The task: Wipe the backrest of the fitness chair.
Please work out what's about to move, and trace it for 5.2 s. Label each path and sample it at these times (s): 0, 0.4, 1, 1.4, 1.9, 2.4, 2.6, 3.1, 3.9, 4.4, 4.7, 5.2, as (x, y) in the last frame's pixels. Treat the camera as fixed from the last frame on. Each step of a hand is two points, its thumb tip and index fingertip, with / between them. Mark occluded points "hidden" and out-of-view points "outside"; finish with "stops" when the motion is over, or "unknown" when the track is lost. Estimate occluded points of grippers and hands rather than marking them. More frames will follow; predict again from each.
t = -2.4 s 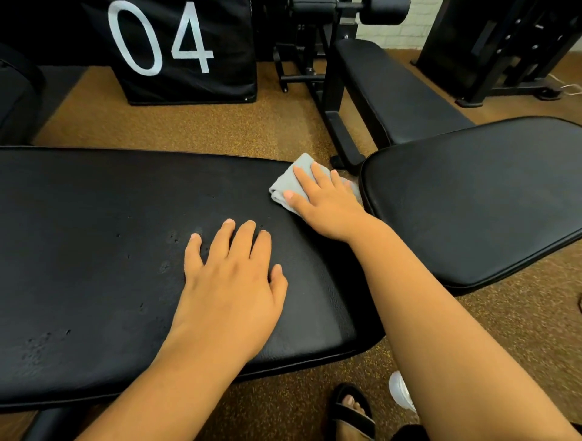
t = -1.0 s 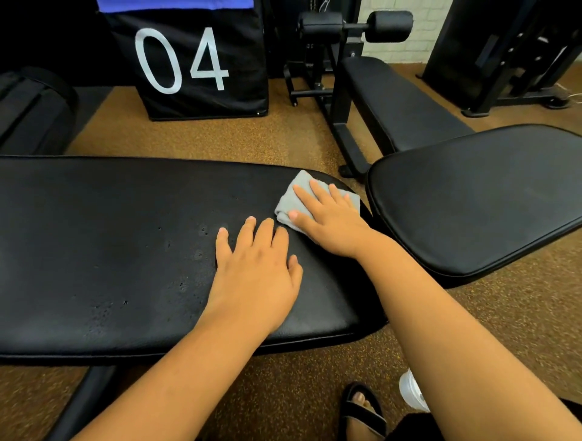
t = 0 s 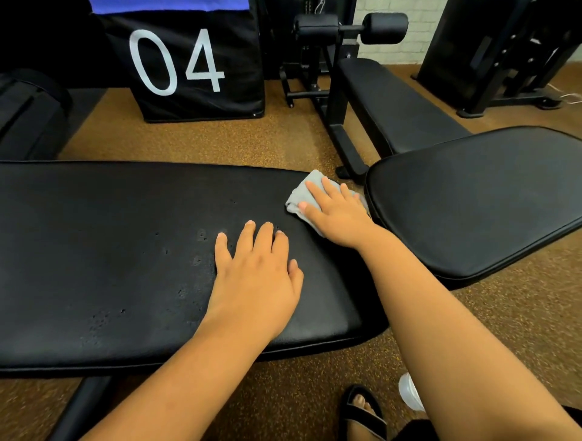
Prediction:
gray cleaning cloth: (320, 200) (326, 216) (303, 180) (315, 186) (221, 166) (277, 166) (216, 166) (276, 191) (299, 223) (270, 269) (267, 320) (307, 319)
left hand: (291, 262)/(276, 241) (289, 259)/(276, 236) (289, 263)/(275, 245) (244, 243)/(230, 217) (207, 253)/(193, 237) (203, 252)/(190, 237) (205, 253)/(190, 235) (202, 248)/(190, 229) (207, 249)/(192, 226) (205, 251)/(197, 235) (209, 258)/(211, 242) (258, 316)/(258, 285)
right hand: (303, 203)/(310, 181) (312, 227)/(317, 199) (282, 183)/(290, 165) (303, 189)/(310, 172) (213, 160)/(225, 164) (267, 155)/(275, 162) (209, 164)/(216, 158) (262, 197)/(259, 173) (278, 234)/(278, 204) (249, 275)/(240, 239) (246, 349)/(234, 291) (285, 356)/(285, 300)

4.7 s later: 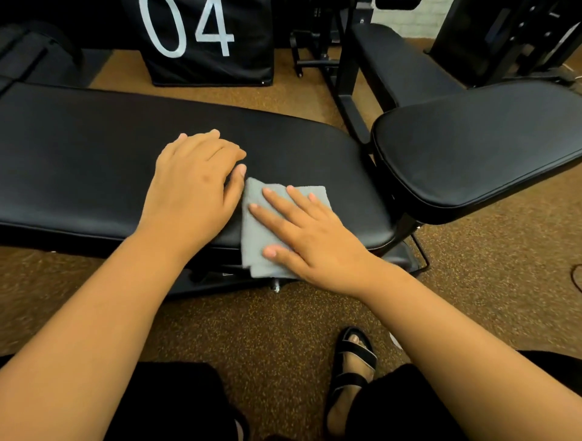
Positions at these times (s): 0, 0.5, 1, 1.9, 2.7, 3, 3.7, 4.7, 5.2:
gray cleaning cloth: (284, 225) (316, 233) (359, 235) (302, 237) (265, 240) (277, 242) (288, 243) (260, 239) (248, 238)
left hand: (237, 165)/(238, 157) (277, 217)/(276, 197) (274, 213)/(274, 198) (310, 238)/(293, 212) (297, 255)/(296, 219) (315, 258)/(308, 218) (322, 258)/(324, 220) (300, 255)/(295, 216) (291, 253)/(282, 215)
right hand: (266, 244)/(256, 201) (296, 262)/(298, 216) (346, 261)/(348, 216) (358, 231)/(346, 200) (341, 247)/(352, 209) (337, 256)/(357, 215) stops

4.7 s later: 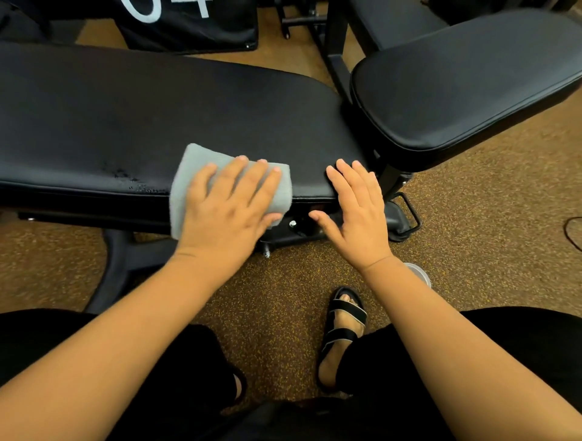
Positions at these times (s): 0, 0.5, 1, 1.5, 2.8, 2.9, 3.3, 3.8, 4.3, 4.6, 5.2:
gray cleaning cloth: (228, 189) (216, 188) (176, 188) (175, 184) (195, 144) (195, 162) (193, 140) (179, 157) (194, 137) (191, 110) (185, 119)
left hand: (271, 205)/(263, 165) (261, 203)/(250, 163) (222, 205)/(211, 162) (222, 201)/(209, 163) (234, 128)/(222, 104) (235, 145)/(223, 114) (226, 122)/(216, 96) (216, 128)/(206, 102) (228, 120)/(216, 91) (218, 95)/(209, 72) (215, 102)/(204, 77)
right hand: (315, 205)/(333, 167) (314, 206)/(333, 167) (316, 207)/(333, 167) (317, 208)/(330, 168) (266, 152)/(271, 129) (266, 151)/(271, 130) (266, 148)/(270, 136) (260, 128)/(256, 130) (258, 130)/(255, 125) stops

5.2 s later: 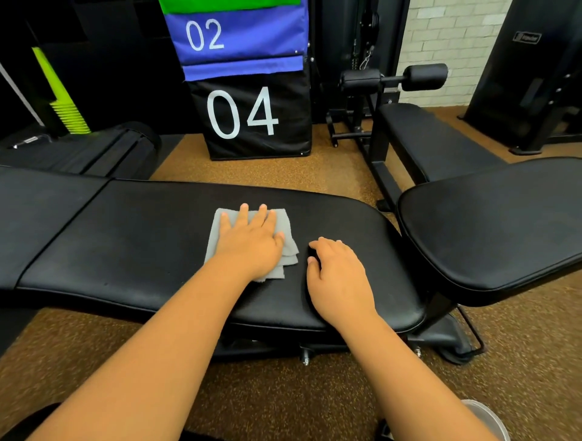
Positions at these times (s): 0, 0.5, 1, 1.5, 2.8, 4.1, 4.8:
gray cleaning cloth: (251, 242) (266, 266) (274, 228) (268, 228) (270, 212) (274, 195) (277, 196)
left hand: (278, 231)/(271, 208) (270, 226)/(270, 211) (162, 243)/(160, 227) (171, 248)/(172, 232) (175, 255)/(177, 242) stops
right hand: (314, 256)/(310, 250) (316, 241)/(317, 224) (241, 218)/(248, 199) (242, 222)/(242, 200) (249, 207)/(249, 189) (255, 178)/(269, 193) (262, 180)/(274, 193)

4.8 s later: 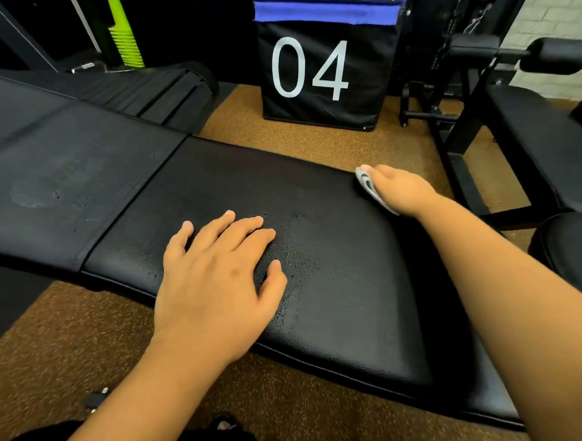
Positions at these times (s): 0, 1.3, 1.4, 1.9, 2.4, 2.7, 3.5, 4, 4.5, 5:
gray cleaning cloth: (375, 189) (370, 223) (367, 200) (346, 212) (353, 249) (334, 215) (339, 271) (334, 240) (381, 288) (480, 325)
right hand: (364, 166)/(368, 183) (343, 224)/(348, 189) (337, 198)/(348, 173) (323, 213)/(321, 181) (331, 251)/(324, 210) (300, 212)/(306, 181) (308, 279)/(301, 227) (294, 241)/(301, 202) (339, 286)/(350, 240) (439, 318)/(445, 271)

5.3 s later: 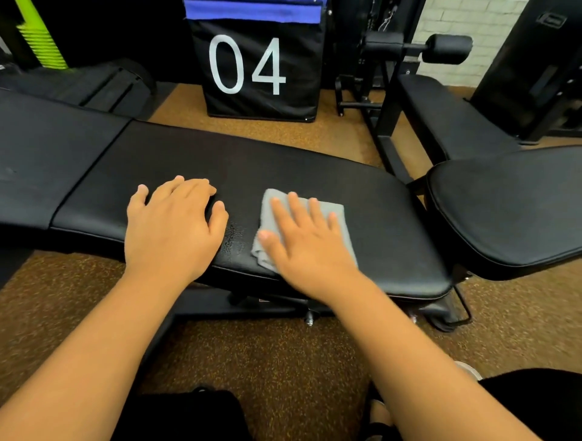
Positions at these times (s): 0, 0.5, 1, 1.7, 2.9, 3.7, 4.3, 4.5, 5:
gray cleaning cloth: (302, 233) (364, 256) (301, 262) (227, 247) (165, 221) (135, 213) (137, 206) (161, 216) (182, 211)
left hand: (214, 202)/(209, 194) (215, 203)/(210, 195) (171, 203)/(176, 182) (53, 216)/(46, 197) (37, 212)/(55, 197) (36, 211)/(57, 198) (35, 211)/(56, 198) (35, 203)/(56, 199) (82, 147)/(92, 159)
right hand: (265, 231)/(276, 198) (334, 259)/(333, 222) (275, 290)/(272, 232) (191, 277)/(198, 220) (108, 251)/(130, 189) (76, 242)/(86, 175) (71, 221)/(91, 165) (113, 244)/(116, 185) (141, 223)/(143, 175)

